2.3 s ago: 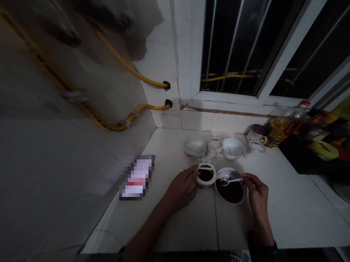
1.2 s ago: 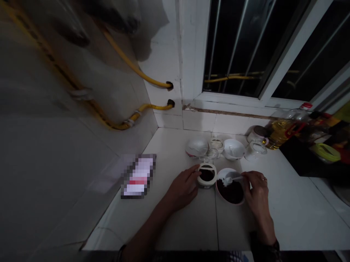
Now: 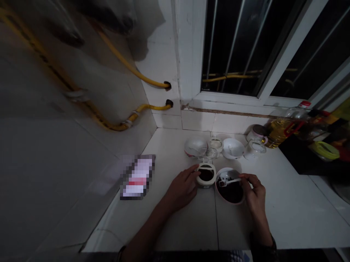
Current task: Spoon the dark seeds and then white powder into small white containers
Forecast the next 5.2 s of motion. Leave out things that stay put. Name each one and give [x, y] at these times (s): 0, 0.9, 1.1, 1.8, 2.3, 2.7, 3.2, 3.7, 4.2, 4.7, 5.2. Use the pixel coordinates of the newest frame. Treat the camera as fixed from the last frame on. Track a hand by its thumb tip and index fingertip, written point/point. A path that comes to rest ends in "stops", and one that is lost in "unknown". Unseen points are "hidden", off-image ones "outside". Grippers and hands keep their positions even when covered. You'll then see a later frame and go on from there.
small white plastic spoon: [230, 182] [218, 175] [232, 176] [230, 182] [233, 182] [232, 181] [224, 171] [232, 173] [230, 179] stops
right hand: [242, 177]/[239, 177] [234, 182]/[225, 176] [247, 178]/[241, 175] [241, 177]/[237, 178] [245, 177]/[243, 178] [244, 177]/[242, 178] [240, 172]/[234, 170] [244, 173]/[239, 171] [239, 176]/[234, 176] [238, 177]/[235, 176] [242, 176]/[238, 176]

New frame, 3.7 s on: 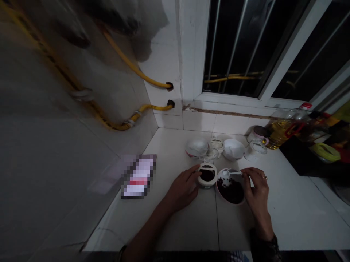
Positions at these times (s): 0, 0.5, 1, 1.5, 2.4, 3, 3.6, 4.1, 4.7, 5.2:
small white plastic spoon: [232, 174] [231, 180] [231, 181] [232, 180] [228, 184] [231, 182] [232, 177] [217, 175] [215, 174] [240, 175]
right hand: [245, 174]/[240, 172] [240, 176]/[234, 176] [239, 177]/[236, 177] [243, 177]/[239, 176] [238, 179]/[233, 181] [242, 177]/[240, 178] [245, 173]/[242, 175] [231, 179]/[221, 175] [227, 177]/[217, 173] [251, 174]/[244, 172]

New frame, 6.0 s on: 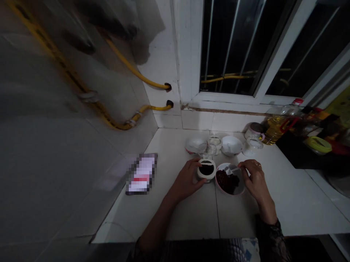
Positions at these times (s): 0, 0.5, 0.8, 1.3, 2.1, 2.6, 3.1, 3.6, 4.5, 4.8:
small white plastic spoon: [233, 170] [233, 172] [233, 171] [230, 166] [229, 172] [231, 171] [231, 170] [216, 169] [231, 172] [231, 172]
right hand: [243, 167]/[238, 168] [242, 167]/[239, 168] [245, 167]/[242, 168] [243, 163]/[240, 165] [236, 169]/[232, 169] [244, 167]/[240, 167] [243, 166]/[241, 168] [228, 170]/[221, 170] [243, 168]/[239, 169] [243, 168]/[241, 169]

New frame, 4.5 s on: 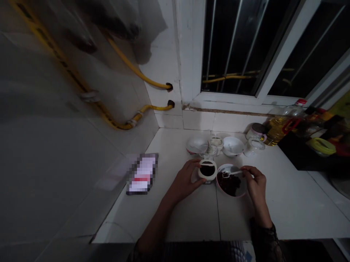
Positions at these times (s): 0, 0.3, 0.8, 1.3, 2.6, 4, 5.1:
small white plastic spoon: [232, 173] [233, 173] [231, 167] [229, 167] [232, 174] [219, 169] [232, 173]
right hand: [244, 170]/[240, 170] [245, 170]/[243, 171] [244, 165]/[241, 166] [243, 167]/[237, 167] [244, 169]/[241, 170] [234, 171]/[227, 169] [244, 169]/[240, 169]

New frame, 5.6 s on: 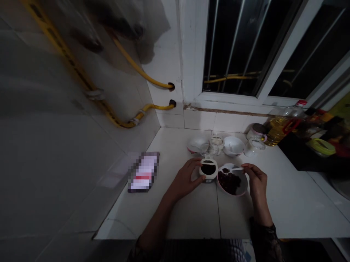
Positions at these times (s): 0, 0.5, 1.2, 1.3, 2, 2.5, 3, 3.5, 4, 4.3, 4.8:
small white plastic spoon: [233, 170] [224, 166] [230, 173] [231, 173] [232, 173] [216, 168] [236, 172] [233, 173] [232, 173] [233, 172] [227, 164]
right hand: [245, 166]/[242, 167] [238, 169]/[231, 167] [239, 168]/[235, 169] [242, 168]/[239, 169] [243, 169]/[241, 169] [228, 171]/[222, 169] [245, 169]/[241, 169] [245, 169]/[241, 170] [244, 169]/[242, 170] [244, 169]/[242, 170] [241, 164]/[237, 164]

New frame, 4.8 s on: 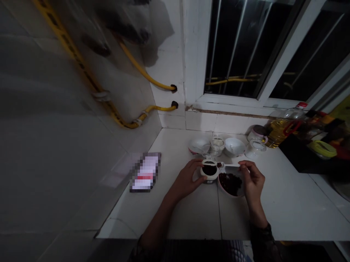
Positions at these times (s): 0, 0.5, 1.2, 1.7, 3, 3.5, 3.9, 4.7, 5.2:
small white plastic spoon: [229, 165] [233, 169] [229, 177] [229, 177] [217, 170] [235, 171] [231, 175] [234, 172] [227, 169]
right hand: [242, 165]/[238, 165] [247, 168]/[242, 168] [238, 172]/[235, 173] [238, 172]/[235, 174] [230, 174]/[222, 172] [245, 169]/[241, 169] [240, 171]/[237, 172] [246, 169]/[244, 171] [241, 171]/[236, 169]

